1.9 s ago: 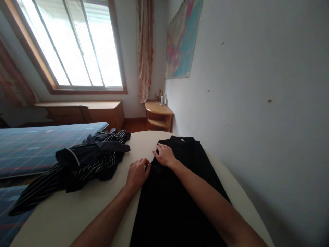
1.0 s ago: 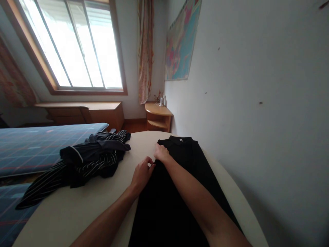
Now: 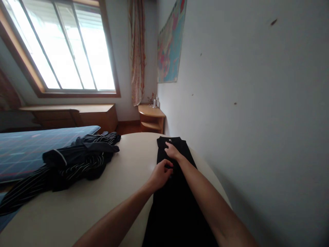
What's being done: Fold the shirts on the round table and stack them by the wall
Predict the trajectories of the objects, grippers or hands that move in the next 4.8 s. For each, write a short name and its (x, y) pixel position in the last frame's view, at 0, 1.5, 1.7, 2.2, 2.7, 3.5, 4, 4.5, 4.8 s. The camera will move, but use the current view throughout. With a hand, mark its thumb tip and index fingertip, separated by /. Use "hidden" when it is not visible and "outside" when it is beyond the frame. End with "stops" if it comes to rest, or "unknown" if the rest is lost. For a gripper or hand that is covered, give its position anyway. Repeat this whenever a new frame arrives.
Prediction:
black collared shirt: (175, 196) (168, 202) (168, 208) (167, 212) (169, 215) stops
left hand: (170, 170)/(172, 167) (143, 236)/(149, 205) (131, 246)/(140, 221) outside/(138, 217) outside outside outside outside outside
right hand: (166, 149)/(164, 141) (170, 171)/(168, 166) (170, 171)/(167, 167) (168, 175)/(167, 168) (169, 175)/(166, 166) (170, 168)/(167, 160) stops

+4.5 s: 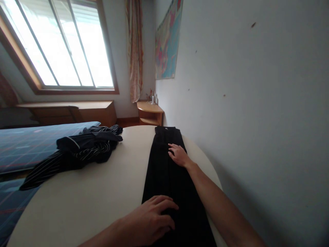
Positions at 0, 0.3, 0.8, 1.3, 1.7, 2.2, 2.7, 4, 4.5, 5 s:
black collared shirt: (170, 184) (170, 184) (169, 182) (166, 188) (168, 185) (166, 174) (164, 168) (156, 176) (153, 170) (152, 173)
left hand: (167, 231)/(175, 233) (167, 230)/(176, 235) (165, 242)/(183, 207) (160, 228)/(179, 213) (157, 195)/(163, 177) (157, 184)/(162, 168) (156, 185)/(163, 167) (150, 170)/(152, 160) (148, 179)/(148, 165) (148, 183)/(149, 168)
right hand: (169, 153)/(167, 150) (168, 152)/(165, 148) (167, 153)/(168, 144) (163, 164)/(162, 157) (158, 158)/(157, 155) (146, 146)/(147, 141) (149, 134)/(146, 135) (154, 166)/(156, 156) (148, 154)/(150, 147) (153, 171)/(157, 158)

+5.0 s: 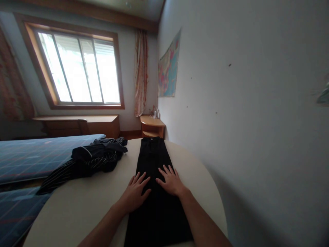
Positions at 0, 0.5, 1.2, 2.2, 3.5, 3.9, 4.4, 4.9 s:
black collared shirt: (154, 182) (156, 181) (156, 178) (154, 176) stops
left hand: (150, 191)/(151, 178) (151, 197)/(155, 183) (153, 216)/(159, 196) (158, 241)/(160, 216) (156, 207)/(156, 206) (153, 223)/(157, 201) (143, 220)/(153, 221) (141, 242)/(150, 240)
right hand: (156, 179)/(160, 168) (160, 184)/(160, 173) (158, 194)/(157, 178) (158, 184)/(157, 174) (165, 220)/(161, 204) (163, 204)/(163, 205) (160, 202)/(164, 206) (162, 239)/(163, 227)

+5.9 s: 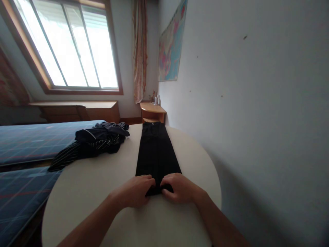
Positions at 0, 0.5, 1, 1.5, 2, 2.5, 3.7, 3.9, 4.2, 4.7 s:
black collared shirt: (156, 154) (155, 155) (156, 153) (155, 156) (155, 165) (154, 164) (153, 169) (153, 172) (155, 181) (156, 182)
left hand: (148, 196)/(153, 191) (147, 187)/(154, 187) (143, 159)/(146, 151) (142, 169)/(146, 159) (139, 178)/(140, 174) (139, 163)/(140, 160) (141, 159)/(142, 157) (141, 164)/(143, 161) stops
right hand: (164, 192)/(160, 190) (162, 192)/(158, 191) (162, 158)/(158, 154) (162, 169)/(161, 163) (166, 176)/(169, 172) (167, 161)/(166, 159) (163, 159)/(161, 157) (163, 163)/(162, 161) (166, 167)/(165, 164) (167, 165)/(166, 163)

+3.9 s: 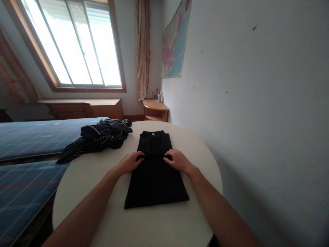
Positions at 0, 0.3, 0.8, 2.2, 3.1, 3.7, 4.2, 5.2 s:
black collared shirt: (155, 168) (156, 176) (158, 177) (159, 189) (160, 188) (160, 187) (159, 182) (152, 173)
left hand: (143, 159)/(145, 157) (144, 161)/(146, 160) (144, 161)/(146, 159) (142, 154)/(144, 152) (140, 151)/(141, 149) (141, 150)/(140, 145) (138, 142)/(136, 138) (147, 166)/(156, 159)
right hand: (164, 159)/(164, 157) (167, 163)/(166, 161) (168, 161)/(167, 159) (169, 153)/(168, 151) (172, 150)/(170, 147) (169, 148)/(167, 143) (172, 141)/(169, 137) (171, 151)/(173, 149)

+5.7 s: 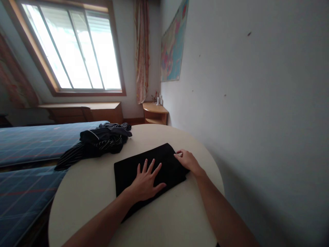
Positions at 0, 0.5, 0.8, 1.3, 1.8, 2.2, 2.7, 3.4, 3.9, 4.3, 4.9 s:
left hand: (166, 185)/(162, 164) (164, 188)/(163, 173) (164, 188)/(162, 175) (164, 188)/(161, 177) (164, 188)/(167, 173) (163, 187)/(174, 173) (167, 191)/(180, 184) (168, 198)/(180, 186) (166, 193)/(174, 185) (167, 192)/(171, 186) (165, 192)/(174, 184)
right hand: (174, 154)/(176, 154) (174, 150)/(171, 151) (174, 164)/(171, 160) (179, 167)/(175, 162) (175, 153)/(171, 150) (173, 149)/(171, 148) (169, 157)/(171, 151) (172, 160)/(173, 160) (176, 156)/(179, 157) (178, 155)/(179, 155) (175, 152)/(177, 154)

